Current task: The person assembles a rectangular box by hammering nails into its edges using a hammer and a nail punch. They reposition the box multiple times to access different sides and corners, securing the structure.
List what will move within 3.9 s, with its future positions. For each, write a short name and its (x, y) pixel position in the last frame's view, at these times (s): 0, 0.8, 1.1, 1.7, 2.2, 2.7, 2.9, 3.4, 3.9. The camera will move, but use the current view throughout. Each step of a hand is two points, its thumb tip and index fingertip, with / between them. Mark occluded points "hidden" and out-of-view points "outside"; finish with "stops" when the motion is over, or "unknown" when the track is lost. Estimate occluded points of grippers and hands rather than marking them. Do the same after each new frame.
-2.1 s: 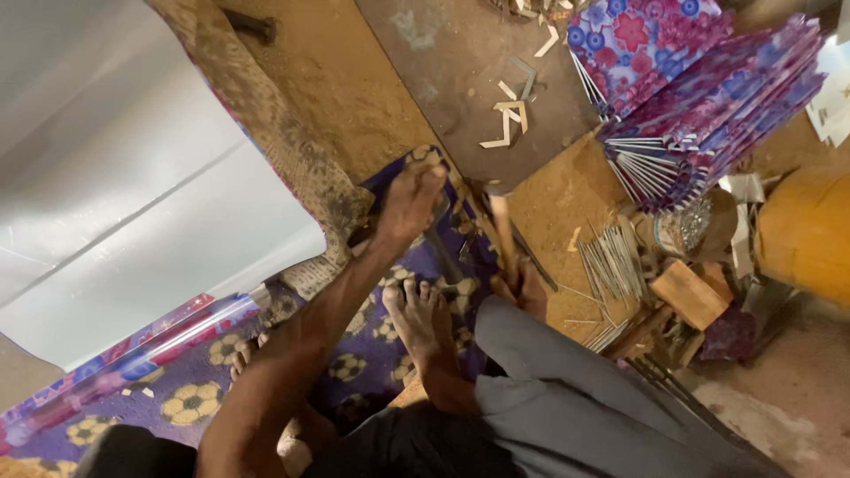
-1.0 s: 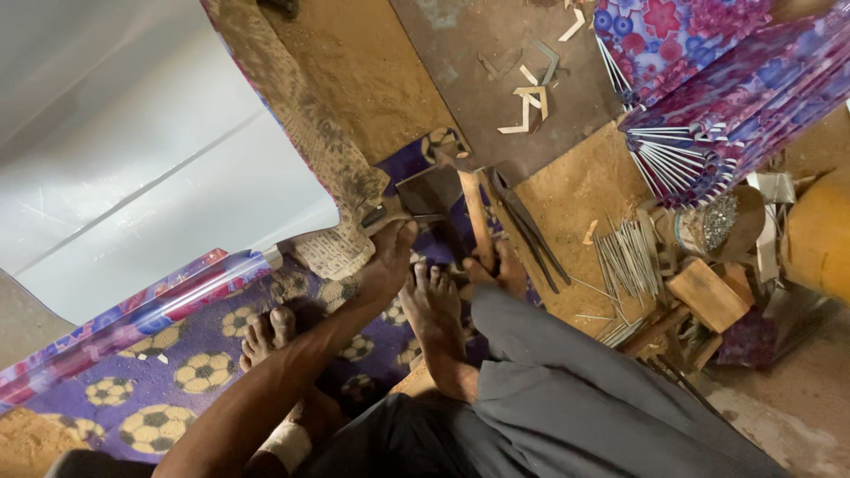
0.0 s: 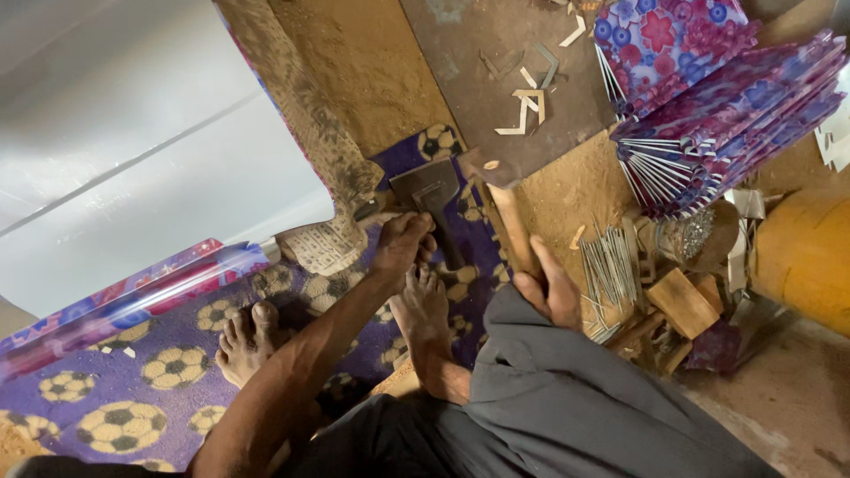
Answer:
wooden-handled hammer: (513, 226) (472, 218) (490, 209) (496, 185) (485, 209) (512, 234) (506, 232) stops
L-shaped metal corner bracket: (428, 207) (423, 205) (458, 236) (441, 215) (435, 207) (478, 164) (482, 63) stops
left hand: (428, 214)/(432, 231) (431, 215)/(435, 232) (462, 249)/(457, 255) (445, 227)/(450, 242) (435, 217)/(437, 236) (464, 169)/(454, 195) (439, 195)/(426, 182) (363, 242)/(360, 214) (403, 230)/(405, 223)
right hand: (517, 275)/(539, 245) (497, 259)/(498, 220) (496, 255)/(512, 233) (489, 238)/(502, 227) (503, 250)/(506, 216) (523, 256)/(529, 235) (467, 272)/(476, 252) (399, 274)/(404, 263) (420, 271)/(424, 253)

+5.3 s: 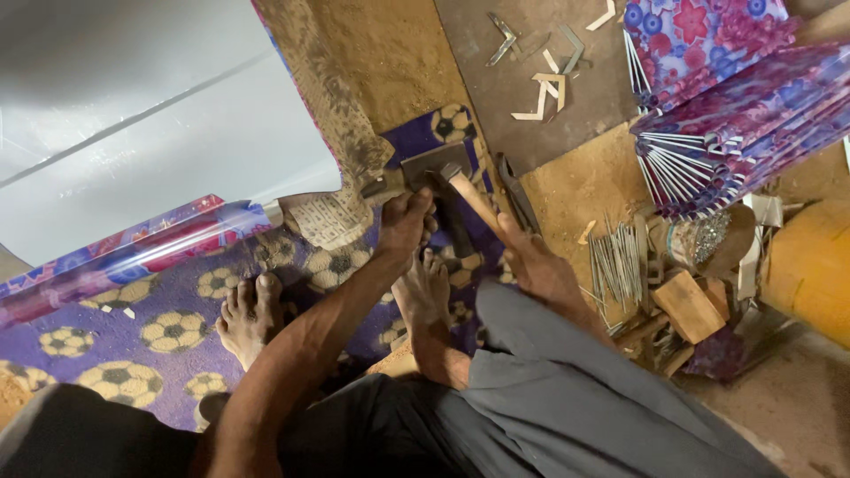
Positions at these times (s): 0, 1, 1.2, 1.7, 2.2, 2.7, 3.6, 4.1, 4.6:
wooden-handled hammer: (481, 208) (516, 178) (515, 160) (475, 188) (524, 221) (504, 240) (504, 240) (528, 222) (511, 198)
L-shaped metal corner bracket: (436, 186) (474, 217) (479, 204) (447, 196) (440, 174) (505, 64) stops
pale L-shaped metal corner bracket: (535, 113) (535, 113) (535, 113) (535, 113) (535, 113) (535, 113) (477, 206) (432, 189) (431, 189)
left hand: (427, 188)/(431, 210) (476, 231)/(471, 232) (464, 228)/(460, 237) (433, 205)/(437, 221) (449, 187)/(438, 217) (455, 175)/(452, 186) (446, 214)/(446, 228) (430, 191)/(434, 212) (434, 193)/(438, 213)
right hand: (510, 259)/(512, 222) (495, 230)/(507, 222) (495, 216)/(507, 207) (503, 236)/(506, 199) (531, 257)/(536, 239) (532, 150)/(540, 123) (502, 213)/(512, 192) (534, 260)/(548, 231) (527, 243)/(533, 210)

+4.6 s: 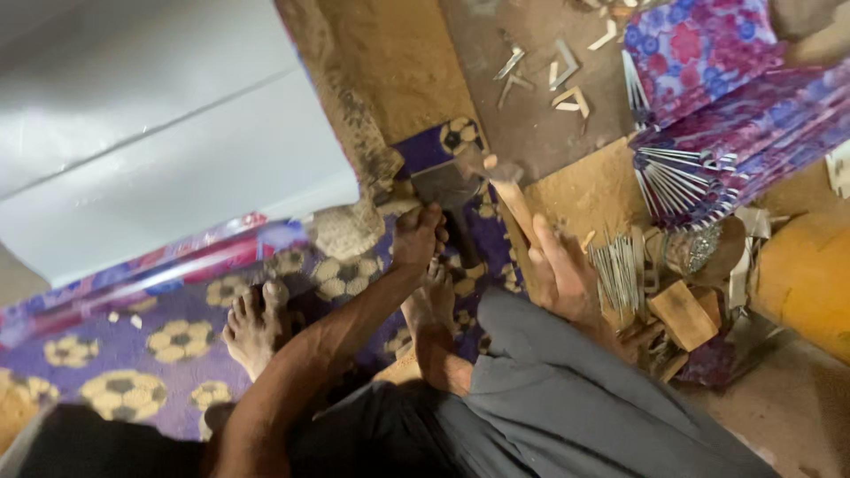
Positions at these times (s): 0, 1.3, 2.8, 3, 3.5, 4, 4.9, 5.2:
wooden-handled hammer: (518, 210) (529, 216) (452, 88) (452, 100) (409, 147) (398, 143) (421, 163) (456, 190)
U-shaped floral sheet-metal box body: (166, 133) (166, 133) (71, 96) (109, 110) (116, 145) (103, 150) (114, 154) (88, 149)
pale L-shaped metal corner bracket: (436, 199) (449, 209) (358, 196) (374, 202) (364, 233) (359, 242) (362, 233) (340, 189)
left hand: (438, 203)/(441, 222) (447, 220)/(446, 234) (251, 196)/(218, 151) (286, 243)/(284, 229) (329, 276)/(329, 250) (329, 282)/(329, 256) (336, 265)/(322, 250) (322, 236)/(303, 217)
right hand: (533, 254)/(540, 222) (527, 246)/(539, 213) (405, 190)/(414, 139) (409, 194)/(417, 142) (391, 232)/(391, 177) (387, 238)/(382, 184) (393, 242)/(395, 182) (466, 233)/(448, 228)

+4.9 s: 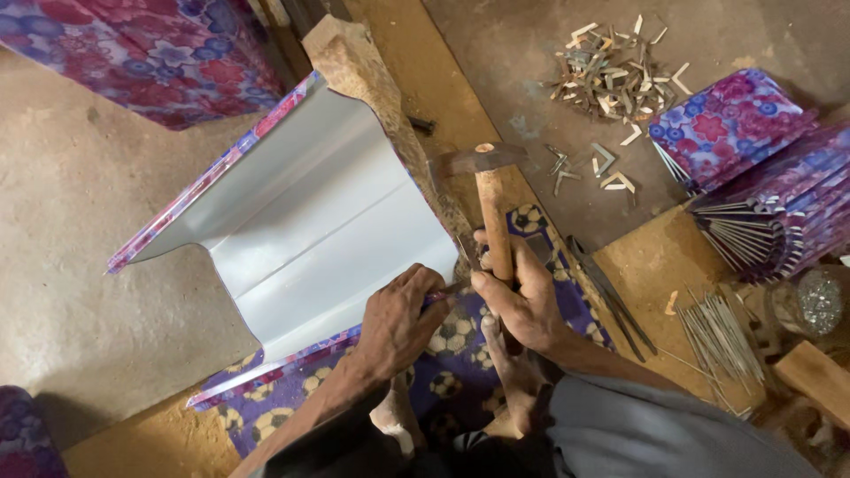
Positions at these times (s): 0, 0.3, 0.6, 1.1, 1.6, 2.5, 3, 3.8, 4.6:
wooden-handled hammer: (495, 219) (526, 247) (514, 274) (496, 267) (483, 266) (563, 300) stops
U-shaped floral sheet-metal box body: (325, 242) (318, 237) (317, 237) (312, 245) (306, 245) (361, 240) (395, 200) (333, 247) (334, 237)
L-shaped metal corner bracket: (559, 161) (559, 161) (559, 161) (559, 161) (559, 161) (559, 161) (570, 145) (386, 114) (404, 114)
pale L-shaped metal corner bracket: (462, 272) (448, 245) (440, 238) (419, 238) (415, 241) (423, 271) (429, 273) (439, 275) (439, 271)
left hand: (446, 302)/(436, 294) (436, 279)/(425, 267) (438, 272)/(425, 268) (434, 271)/(409, 268) (437, 268)/(415, 268) (371, 210)/(342, 178) (350, 139)/(342, 113) (366, 131)/(359, 113) (373, 128)/(363, 92)
right hand: (484, 279)/(482, 240) (541, 282)/(527, 283) (533, 300)/(524, 313) (514, 292)/(502, 300) (497, 287)/(490, 295) (563, 182)/(576, 166) (557, 148)/(567, 148) (403, 119)/(402, 116) (512, 186)/(512, 167)

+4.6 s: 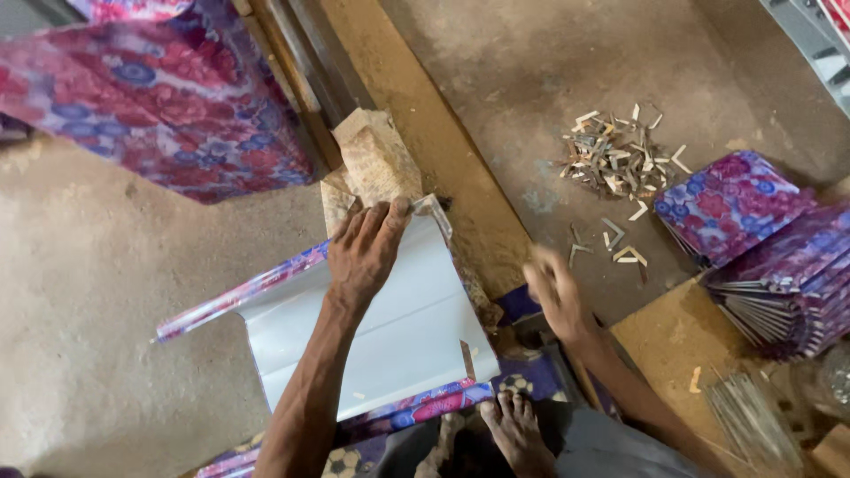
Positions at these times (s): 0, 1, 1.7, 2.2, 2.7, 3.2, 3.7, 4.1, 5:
wooden-handled hammer: (579, 374) (573, 245) (484, 245) (480, 274) (581, 312) (587, 337) stops
U-shaped floral sheet-metal box body: (365, 325) (367, 330) (359, 336) (360, 335) (395, 305) (387, 313) (383, 320) (375, 322) (346, 324)
floral metal end panel: (730, 206) (730, 206) (730, 206) (730, 206) (730, 206) (732, 201) (599, 267) (607, 261) (460, 259)
floral metal end panel: hidden hidden hidden hidden hidden hidden (591, 286) (608, 256) (608, 256)
L-shaped metal corner bracket: (436, 210) (436, 210) (410, 234) (408, 238) (387, 234) (382, 243) (392, 235) (401, 233) (404, 179)
pale L-shaped metal corner bracket: (467, 360) (467, 364) (465, 367) (465, 370) (442, 370) (438, 383) (447, 374) (456, 370) (476, 323)
left hand: (403, 219)/(399, 194) (396, 218)/(396, 192) (396, 231)/(391, 203) (382, 231)/(370, 219) (360, 226)/(349, 232) (352, 239)/(345, 239) (364, 229)/(355, 230) (373, 225)/(363, 221) (394, 174)/(368, 184)
right hand: (530, 267)/(528, 247) (570, 309)/(552, 304) (517, 297)/(495, 290) (513, 321)/(495, 318) (597, 340)/(601, 341) (678, 246)/(686, 235) (624, 324)/(609, 286) (629, 295)/(613, 274) (465, 292)/(466, 252)

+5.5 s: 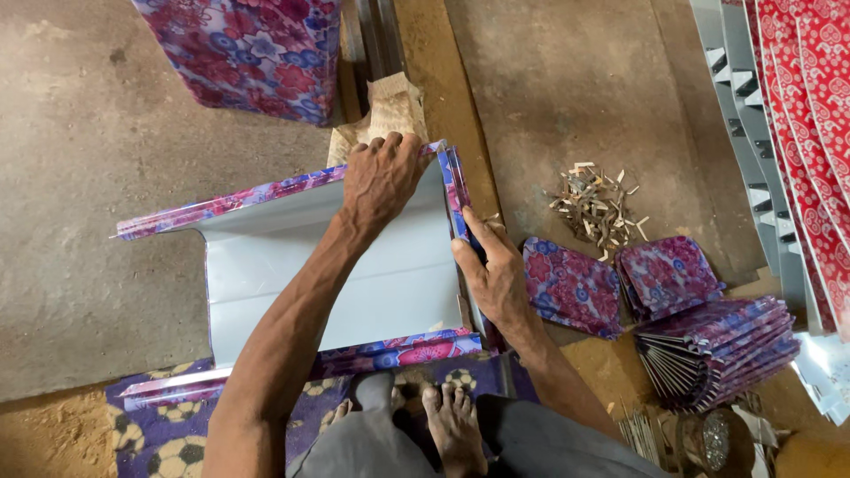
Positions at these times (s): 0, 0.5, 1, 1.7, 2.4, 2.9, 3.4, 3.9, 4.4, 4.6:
U-shaped floral sheet-metal box body: (325, 272) (323, 283) (327, 275) (323, 276) (344, 270) (347, 275) (331, 278) (326, 282) (326, 280) (324, 289)
floral metal end panel: (458, 232) (481, 255) (467, 234) (451, 233) (463, 235) (466, 240) (450, 234) stops
pale L-shaped metal corner bracket: (465, 322) (473, 337) (495, 353) (480, 344) (465, 335) (469, 345) hidden hidden hidden hidden
left hand: (429, 155)/(408, 153) (457, 394)/(440, 370) (470, 387)/(456, 370) (478, 293)/(465, 321) (466, 290)/(452, 323) (467, 298)/(460, 325) (463, 299)/(442, 327) (451, 292)/(440, 324) stops
right hand: (458, 241)/(469, 210) (469, 227)/(472, 190) (451, 194)/(455, 163) (438, 215)/(442, 178) (471, 357)/(462, 348) (465, 374)/(470, 353) (448, 349)/(471, 321) (505, 330)/(518, 312) (526, 368)/(535, 351) (526, 366)/(536, 357)

